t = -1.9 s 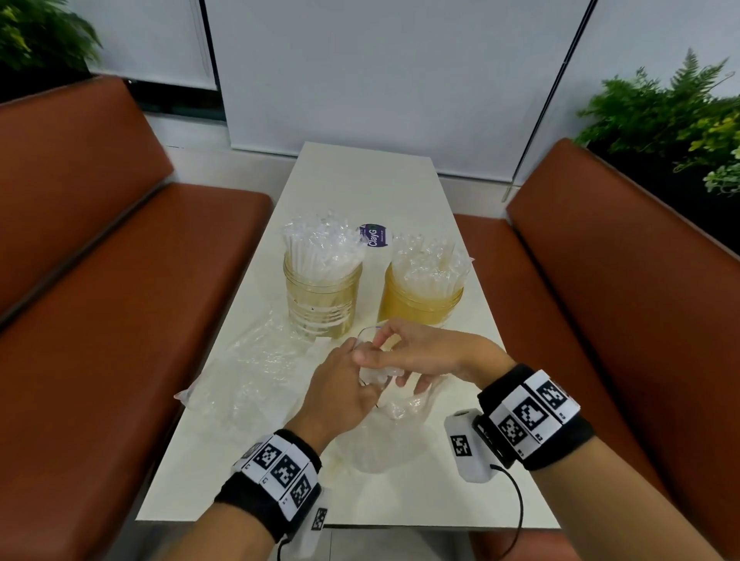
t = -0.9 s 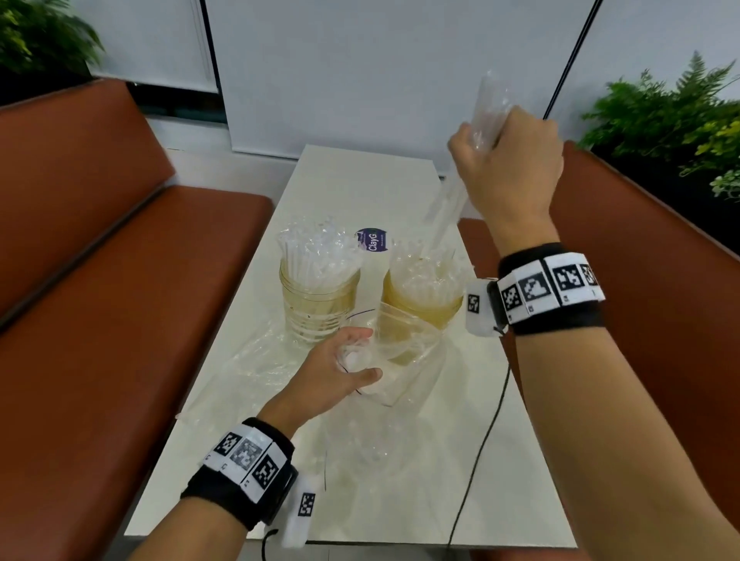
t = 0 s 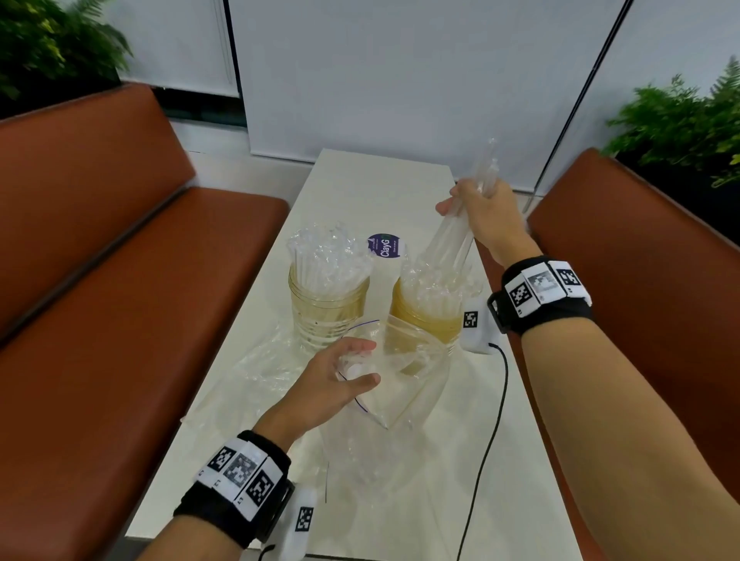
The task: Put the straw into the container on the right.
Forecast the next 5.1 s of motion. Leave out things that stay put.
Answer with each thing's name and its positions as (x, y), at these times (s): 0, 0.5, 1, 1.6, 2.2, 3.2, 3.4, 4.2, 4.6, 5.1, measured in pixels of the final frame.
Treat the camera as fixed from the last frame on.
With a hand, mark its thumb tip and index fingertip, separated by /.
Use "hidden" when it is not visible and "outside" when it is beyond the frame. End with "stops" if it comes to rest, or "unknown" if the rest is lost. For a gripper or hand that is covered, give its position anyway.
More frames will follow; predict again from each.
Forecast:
clear zip bag: (387, 399) (388, 402) (395, 404) (402, 416) (368, 416) (381, 422) (386, 405) (386, 401) (390, 400) (393, 406)
bundle of wrapped straws: (458, 229) (444, 263) hidden hidden hidden hidden hidden hidden hidden hidden
bundle of wrapped straws: hidden hidden hidden hidden hidden (408, 260) (484, 150) (445, 254) (428, 278) hidden
left hand: (379, 375)/(377, 346) (380, 375)/(379, 347) (378, 379)/(384, 344) (359, 391)/(394, 327) (328, 383)/(363, 332) (356, 414)/(371, 350) (349, 405)/(371, 347) (338, 394)/(363, 340) (340, 394)/(366, 340) (345, 395)/(372, 344)
right hand: (463, 184)/(453, 198) (424, 240)/(431, 235) (428, 231)/(430, 246) (410, 263)/(415, 274) (347, 442)/(330, 432) (370, 230)/(375, 234) (464, 100)/(474, 95) (428, 230)/(430, 235) (438, 194)/(442, 170) (410, 250)/(411, 243)

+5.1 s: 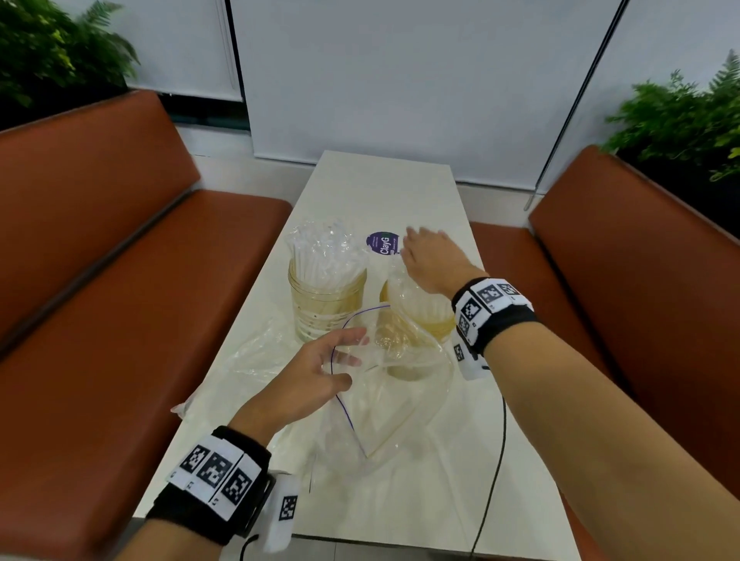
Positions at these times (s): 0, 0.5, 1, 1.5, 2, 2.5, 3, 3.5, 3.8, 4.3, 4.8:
clear zip bag: (387, 391) (393, 401) (372, 404) (371, 409) (365, 409) (352, 426) (355, 410) (356, 404) (361, 404) (378, 403) (377, 408)
wrapped straw: hidden hidden hidden hidden hidden (340, 300) (479, 133) (442, 231) (439, 243) hidden hidden
left hand: (341, 381)/(367, 332) (335, 395)/(387, 327) (352, 393)/(373, 340) (323, 392)/(359, 388) (314, 420)/(332, 409) (333, 428)/(327, 367) (341, 424)/(334, 375) (344, 415)/(339, 376) (351, 412)/(345, 373) (354, 406)/(363, 369) (354, 409)/(364, 375)
right hand: (405, 243)/(407, 237) (414, 241)/(422, 248) (369, 455)/(346, 434) (368, 443)/(355, 435) (356, 424)/(345, 421) (309, 316)/(306, 332) (453, 105)/(443, 112) (419, 232)/(425, 214) (441, 171)/(441, 158) (415, 258)/(417, 250) (389, 266)/(397, 243)

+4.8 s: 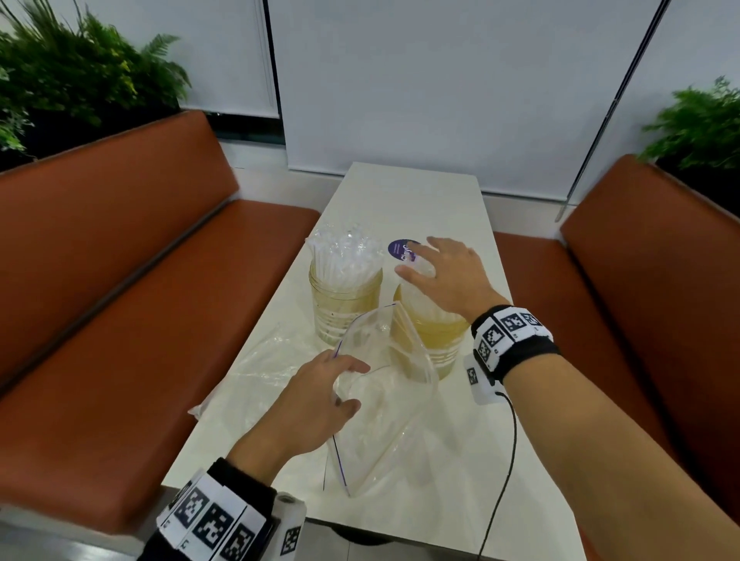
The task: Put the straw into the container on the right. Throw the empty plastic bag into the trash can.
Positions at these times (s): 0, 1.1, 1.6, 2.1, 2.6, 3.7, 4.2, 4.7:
clear zip bag: (382, 399) (354, 422) (331, 439) (312, 448) (338, 415) (338, 374) (299, 375) hidden
clear empty plastic bag: (257, 372) (300, 346) (283, 411) (264, 421) (301, 391) (329, 366) (291, 373) hidden
left hand: (360, 398)/(371, 367) (164, 298)/(256, 327) (232, 360)/(234, 367) (215, 393)/(220, 386) (244, 357)/(255, 349) (320, 355)/(314, 349) (237, 380)/(243, 375) unknown
right hand: (401, 268)/(411, 247) (377, 334)/(383, 311) (364, 413)/(365, 417) (313, 420)/(337, 399) (361, 388)/(357, 360) (337, 402)/(336, 330) (338, 389)/(333, 353) unknown

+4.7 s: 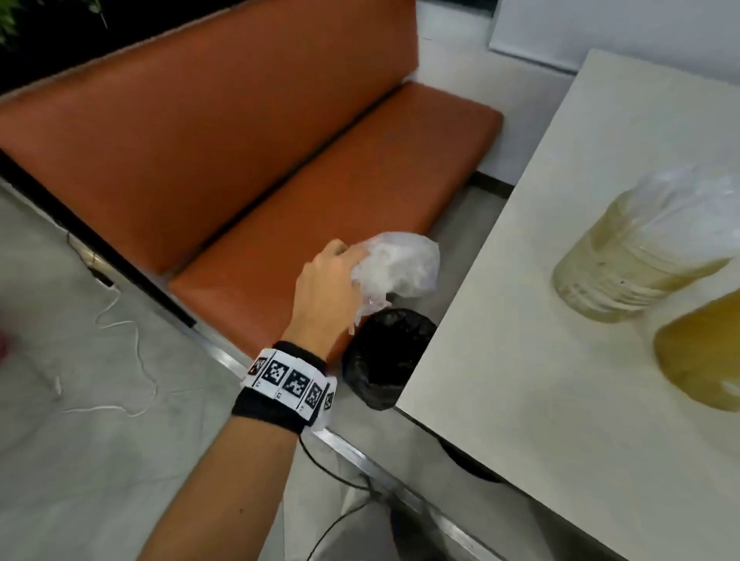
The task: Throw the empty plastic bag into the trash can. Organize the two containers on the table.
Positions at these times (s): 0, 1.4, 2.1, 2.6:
pale clear straw container: (630, 264) (630, 264) (647, 268) (668, 221)
amber straw container: (705, 350) (705, 350) (724, 316) (739, 262)

